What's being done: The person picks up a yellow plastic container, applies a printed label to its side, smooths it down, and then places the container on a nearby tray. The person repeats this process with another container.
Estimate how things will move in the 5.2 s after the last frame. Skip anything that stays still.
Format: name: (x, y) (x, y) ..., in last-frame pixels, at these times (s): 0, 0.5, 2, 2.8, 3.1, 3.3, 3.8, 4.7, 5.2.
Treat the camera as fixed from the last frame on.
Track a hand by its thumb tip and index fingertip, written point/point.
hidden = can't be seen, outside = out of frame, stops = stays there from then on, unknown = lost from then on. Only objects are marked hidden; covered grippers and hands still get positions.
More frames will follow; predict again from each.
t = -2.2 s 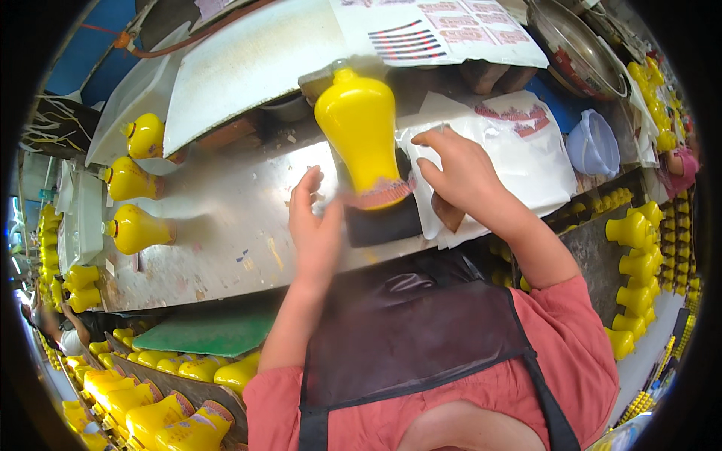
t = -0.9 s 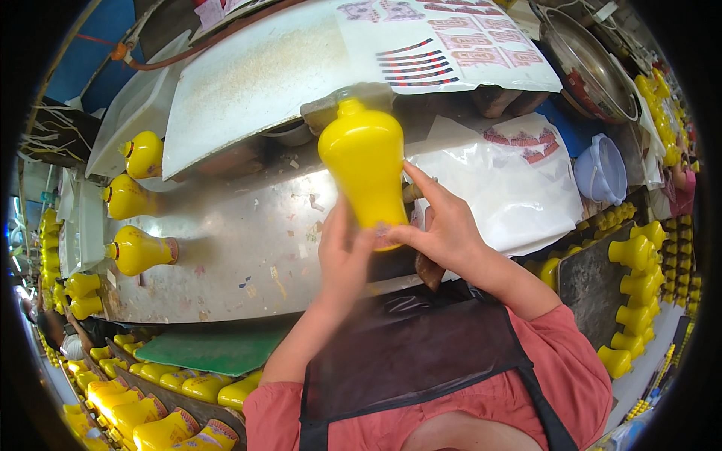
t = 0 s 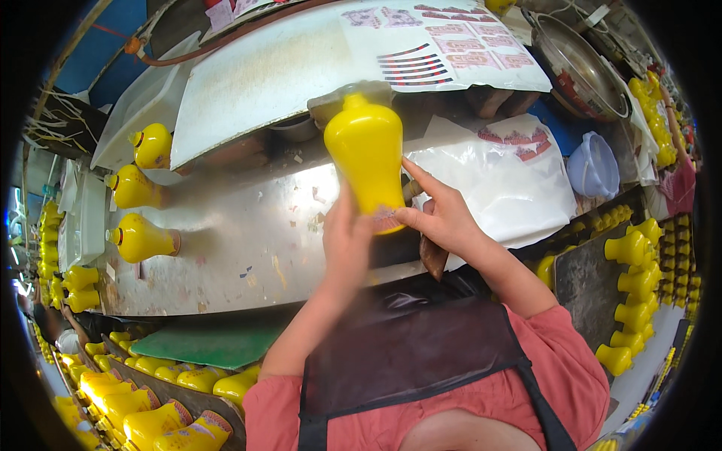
brown scraper: (433, 253) (432, 251) (439, 238) (390, 213) (394, 204) (392, 193) (425, 258) (414, 285) (416, 286)
pink patterned label strip: (386, 221) (385, 218) (393, 212) (383, 216) (383, 212) (380, 209) (389, 205) stops
left hand: (370, 209)/(350, 174) (361, 210)/(342, 176) (366, 208)/(346, 172) (380, 240)/(356, 203) (384, 241)/(358, 206) (373, 233)/(349, 198) (360, 208)/(356, 189) (374, 241)/(363, 207) (386, 244)/(358, 208)
right hand: (401, 212)/(404, 155) (402, 203)/(404, 160) (416, 186)/(413, 161) (410, 209)/(400, 188) (412, 201)/(405, 181) (398, 223)/(377, 210) (415, 219)/(404, 197) (416, 245)/(418, 192) (415, 250)/(418, 192)

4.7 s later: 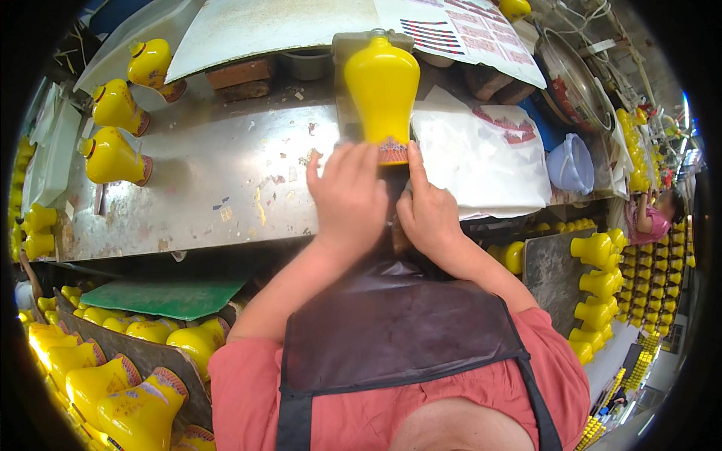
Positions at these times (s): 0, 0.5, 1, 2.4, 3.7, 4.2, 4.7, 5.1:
brown scraper: (402, 235) (404, 236) (432, 213) (410, 235) (404, 200) (415, 204) (432, 195) (437, 196)
left hand: (370, 180)/(367, 143) (379, 189)/(359, 145) (377, 191)/(364, 146) (383, 194)/(367, 146) (384, 172)/(374, 135) (374, 159)/(366, 101) (389, 159)/(375, 97) (380, 162)/(356, 104)
right hand: (408, 194)/(419, 142) (407, 198)/(417, 143) (421, 175)/(418, 136) (413, 184)/(415, 148) (380, 153)/(417, 95) (386, 166)/(408, 101) (398, 153)/(403, 138) (400, 152)/(404, 154)

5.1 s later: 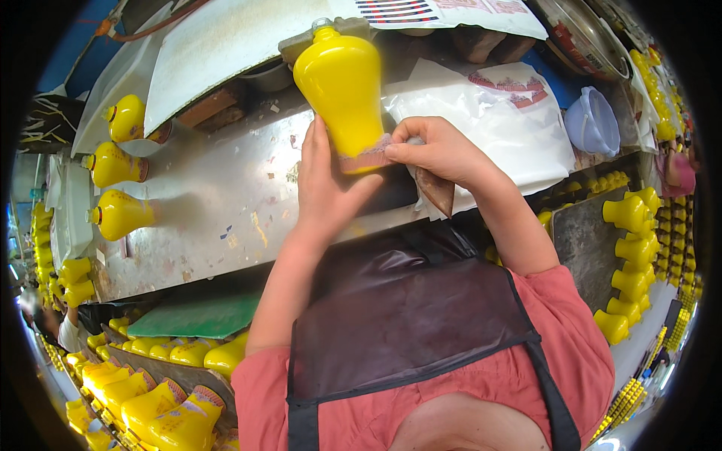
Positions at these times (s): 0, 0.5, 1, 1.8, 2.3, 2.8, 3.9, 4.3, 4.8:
brown scraper: (435, 191) (442, 199) (432, 195) (424, 190) (416, 204) (403, 200) (407, 198) (409, 199) (415, 200)
left hand: (366, 164)/(323, 110) (353, 152)/(318, 114) (368, 158)/(316, 114) (372, 161)/(325, 109) (340, 153)/(315, 112) (343, 148)/(316, 107) (350, 146)/(319, 105) (362, 145)/(318, 102) (369, 154)/(318, 105)
right hand: (385, 150)/(392, 149) (396, 149)/(401, 157) (392, 146)/(399, 152) (390, 138)/(388, 119) (382, 152)/(377, 123) (367, 149)/(376, 136) (375, 136)/(377, 127) (381, 136)/(379, 121) (380, 142)/(376, 123)

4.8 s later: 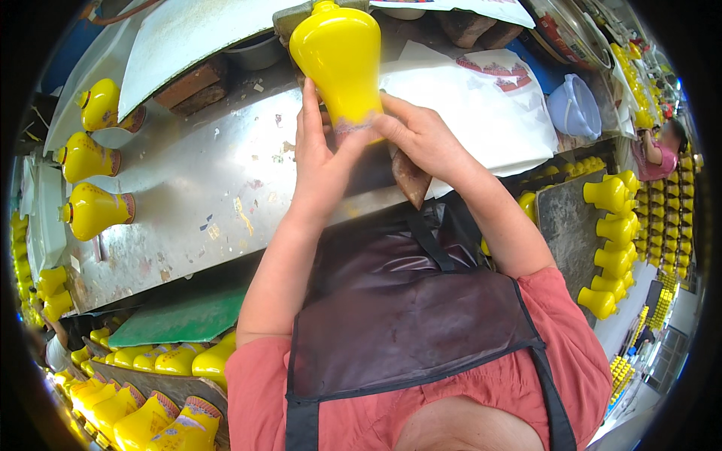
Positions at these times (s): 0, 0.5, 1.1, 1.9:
brown scraper: (411, 178) (410, 179) (368, 95) (378, 126)
right hand: (376, 118)/(368, 100) (373, 123)/(368, 104) (376, 112)/(369, 92) (395, 122)/(390, 100)

